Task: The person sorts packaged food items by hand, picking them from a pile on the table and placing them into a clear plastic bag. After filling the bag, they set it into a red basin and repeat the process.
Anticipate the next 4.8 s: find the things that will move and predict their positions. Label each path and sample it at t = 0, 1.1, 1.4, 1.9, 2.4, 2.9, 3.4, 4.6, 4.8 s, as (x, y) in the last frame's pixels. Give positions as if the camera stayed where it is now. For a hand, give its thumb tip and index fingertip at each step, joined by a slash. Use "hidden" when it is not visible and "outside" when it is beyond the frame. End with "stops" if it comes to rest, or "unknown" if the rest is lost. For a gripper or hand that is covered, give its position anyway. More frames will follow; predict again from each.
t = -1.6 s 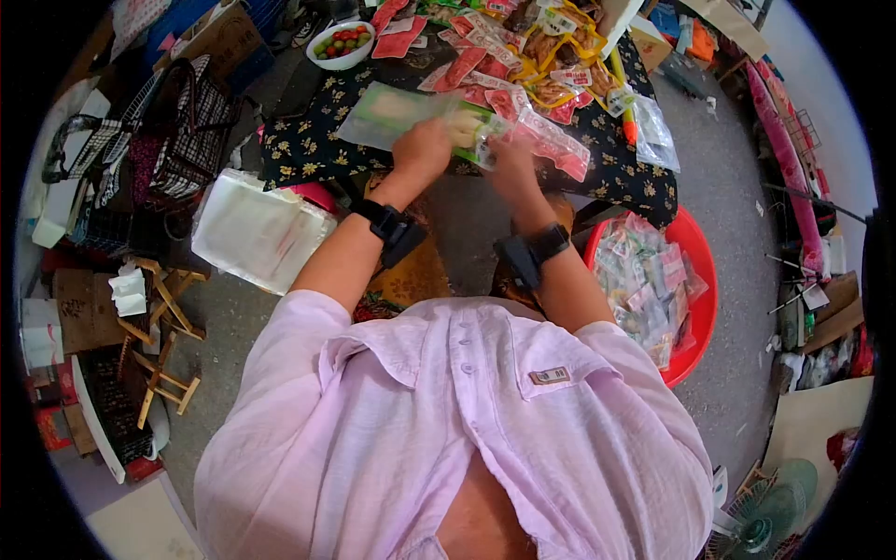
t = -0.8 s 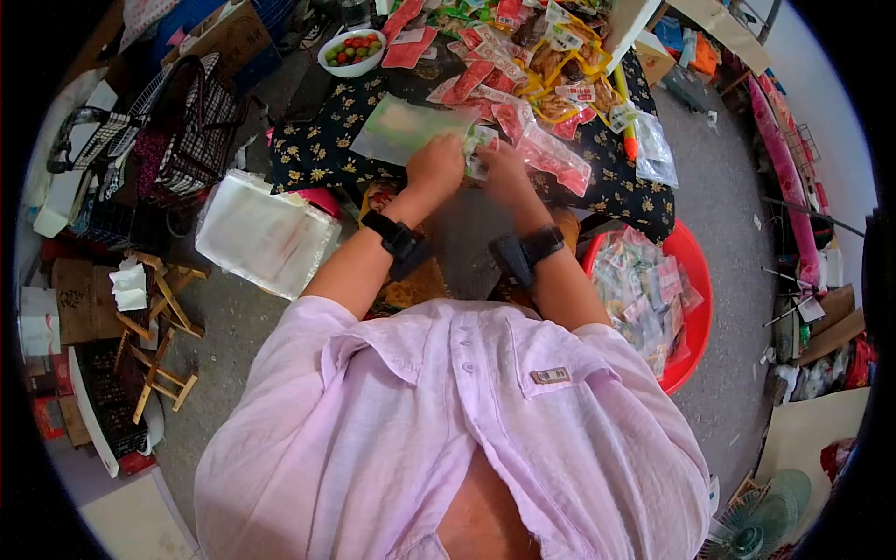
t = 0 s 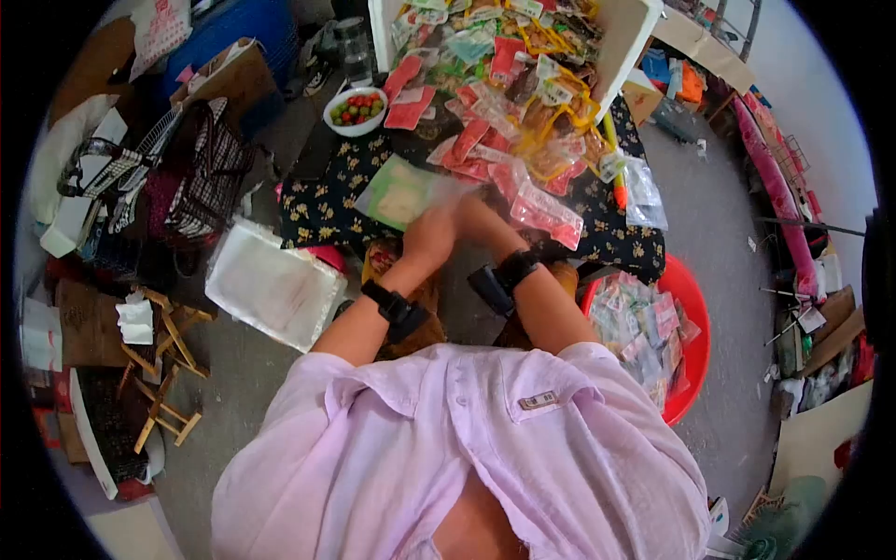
green snack packet: (402, 195) (398, 183) (397, 180) (394, 179) stops
red snack packet: (505, 57) (505, 57) (505, 57) (505, 57) (505, 57) (505, 57) (505, 57) (492, 96) (483, 96)
left hand: (450, 218)/(448, 215) (437, 209)/(438, 186) stops
right hand: (458, 227)/(461, 224) (539, 204)/(532, 190) (526, 176)/(529, 162) (536, 85)/(549, 65) (514, 117)/(515, 107) (486, 135)/(495, 128) (509, 83)/(525, 65) (516, 77)/(523, 75) (511, 85)/(513, 82)

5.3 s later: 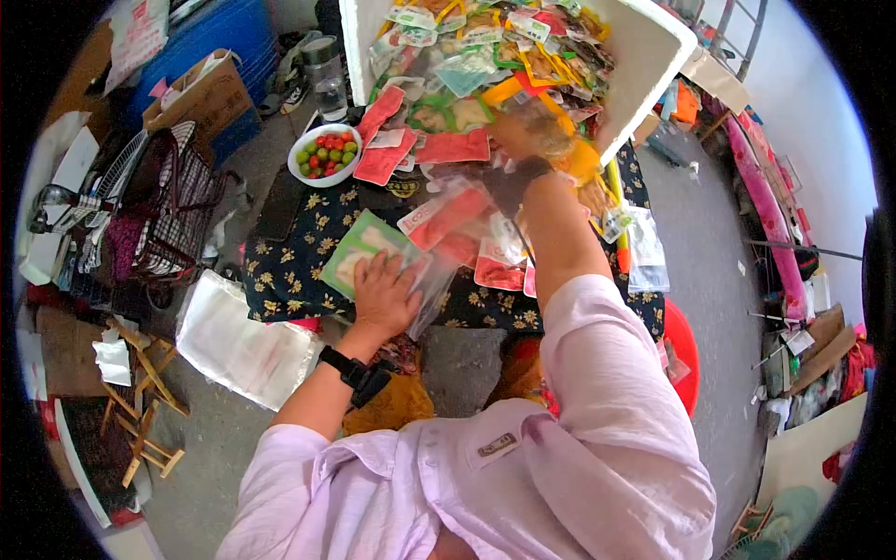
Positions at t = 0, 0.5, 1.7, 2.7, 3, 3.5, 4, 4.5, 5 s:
clear plastic bag with green packets: (385, 266) (381, 273) (389, 305) (399, 309) (401, 310) (407, 316) (436, 305) (484, 454) (647, 425)
green snack packet: (368, 253) (368, 261) (375, 298) (383, 305) hidden hidden hidden hidden hidden
green snack packet with white label: (473, 112) (519, 139) (479, 358) (456, 322) (405, 301) (406, 303) (429, 295) (471, 435) (638, 413)
left hand: (417, 290)/(418, 264) (417, 293)/(417, 267) (460, 347)/(471, 340) (442, 328)/(438, 323) (443, 339)/(442, 335) (444, 357)/(444, 341) (395, 332)/(404, 312) (465, 434)/(476, 425) (442, 378)/(446, 368)
right hand: (483, 138)/(486, 132) (556, 139)/(550, 131) (501, 386)/(495, 370) (468, 337)/(468, 321) (448, 343)/(444, 326) (460, 329)/(457, 318) (499, 356)/(497, 343) (503, 451)/(507, 424) (657, 412)/(659, 408)

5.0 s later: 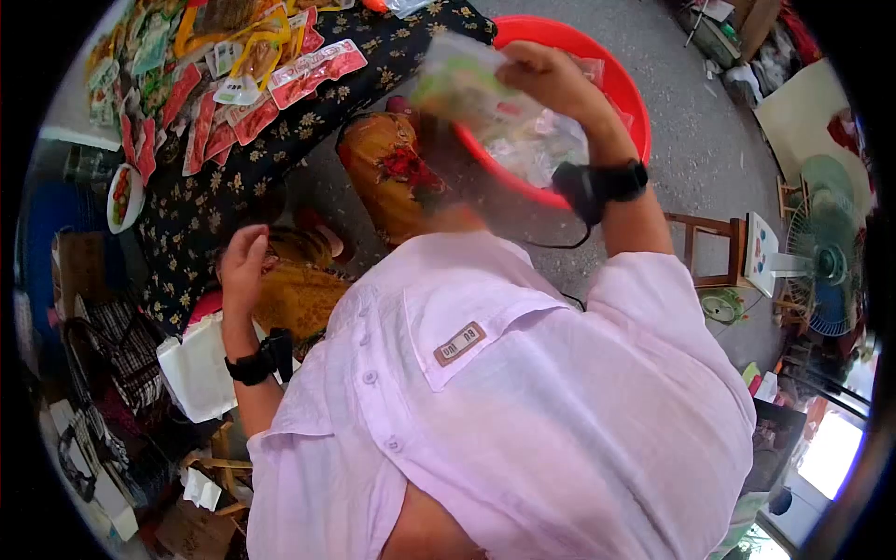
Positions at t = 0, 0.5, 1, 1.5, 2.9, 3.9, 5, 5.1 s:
clear plastic bag with green packets: (469, 87) (520, 120) hidden hidden hidden hidden hidden hidden
clear plastic bag: hidden hidden hidden hidden (181, 355) (175, 281) (180, 220) (180, 220)
left hand: (260, 238)/(265, 228) (253, 275)/(248, 268) (217, 326)/(209, 324) (231, 371)/(221, 374) (206, 350)/(209, 349) (189, 295)/(181, 289) (217, 200)/(217, 195) (218, 200)/(219, 194)
right hand: (500, 73)/(500, 68) (549, 105)/(545, 102) (429, 98)/(425, 92) (369, 137)/(362, 129) (294, 181)/(291, 171) (245, 218)/(246, 213) (331, 77)/(349, 54) (329, 70)/(347, 56)

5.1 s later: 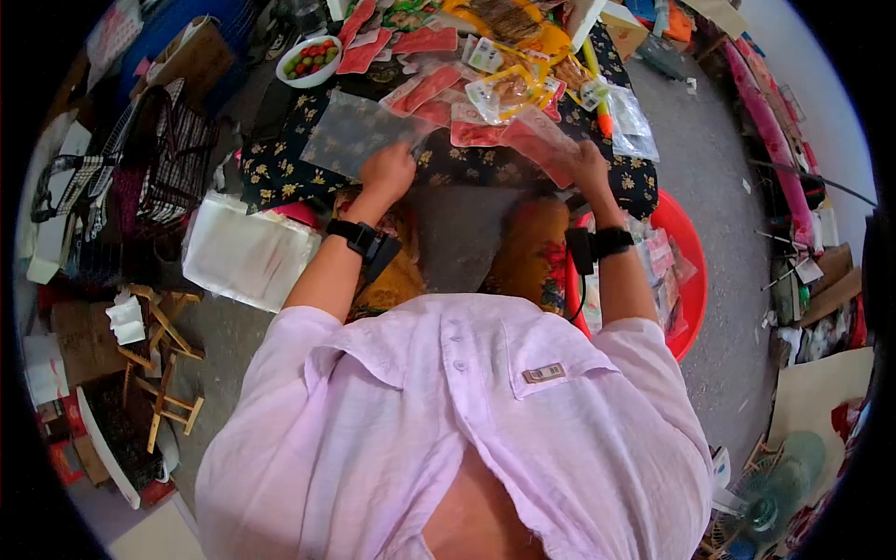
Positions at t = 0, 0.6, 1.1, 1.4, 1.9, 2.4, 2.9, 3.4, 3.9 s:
red snack packet: (540, 146) (456, 159) (457, 159) (423, 149) (404, 143) (380, 128) (378, 127) stops
red snack packet: (476, 127) (476, 127) (476, 127) (476, 127) (476, 127) (476, 127) (470, 137) (461, 160) (442, 155)
right hand: (558, 154)/(574, 154) (482, 155)/(481, 155) (476, 155)/(477, 144) (443, 146)/(440, 144) (446, 147)/(444, 146) (495, 122)/(503, 113) (510, 121)/(523, 117) (503, 168)/(502, 164) (478, 155)/(472, 152)

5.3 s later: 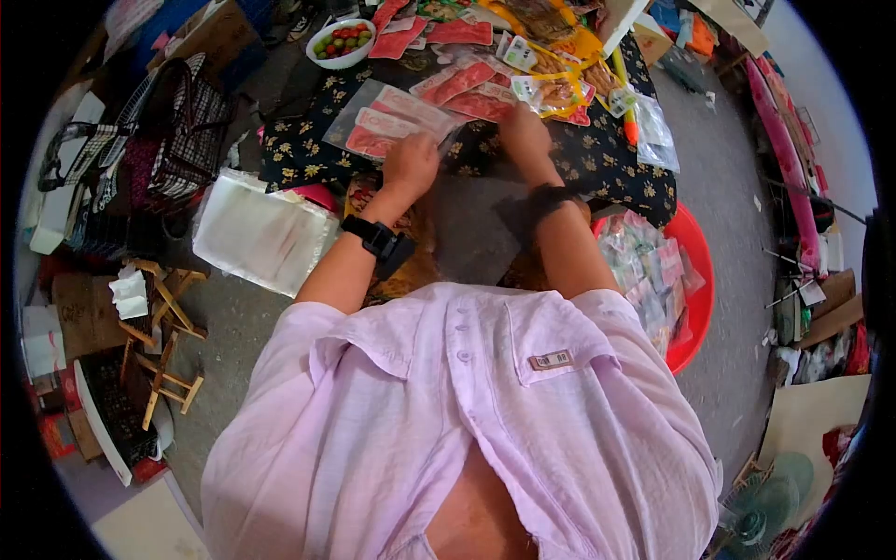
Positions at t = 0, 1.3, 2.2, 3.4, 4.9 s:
clear plastic bag: (388, 123) (391, 123) (439, 158) (680, 250) hidden
red snack packet: (381, 136) (382, 134) (422, 167) (674, 253) hidden
red snack packet: (409, 112) (415, 113) (503, 156) (695, 245) hidden
red snack packet: (480, 102) (510, 119) (489, 94) stops
yellow snack packet: (550, 92) (574, 99) stops
left hand: (432, 146)/(429, 146) (438, 151)/(433, 146) (462, 211)/(461, 201) (381, 206)/(377, 201) (273, 235)/(272, 239)
right hand: (508, 117)/(518, 112) (564, 118)/(558, 116) (449, 171)/(442, 170) (691, 265)/(691, 268) (561, 216)/(562, 208)

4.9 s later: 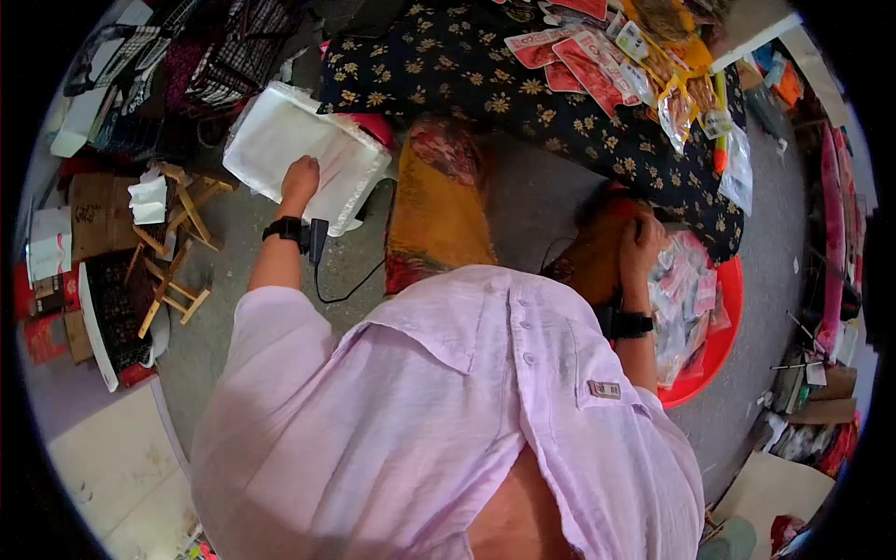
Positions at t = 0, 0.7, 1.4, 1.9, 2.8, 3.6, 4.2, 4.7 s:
red snack packet: (594, 70) (594, 70) (594, 70) (594, 70) (585, 67) (598, 99) (588, 117) (576, 112)
clear plastic bag: hidden (466, 145) (484, 155) (489, 142) (482, 55) stops
left hand: (315, 160)/(313, 165) (485, 183)/(481, 180) (510, 190)/(508, 190) (489, 158)/(485, 138) (520, 101)/(519, 82) (518, 99)/(516, 86) (524, 97)/(521, 79) (531, 99)/(534, 88)
right hand: (635, 223)/(639, 215) (502, 181)/(499, 176) (521, 179)/(514, 181) (519, 171)/(518, 165) (616, 99)/(624, 98) (633, 128)/(635, 126) (620, 142)/(627, 133) (608, 133)/(612, 132)

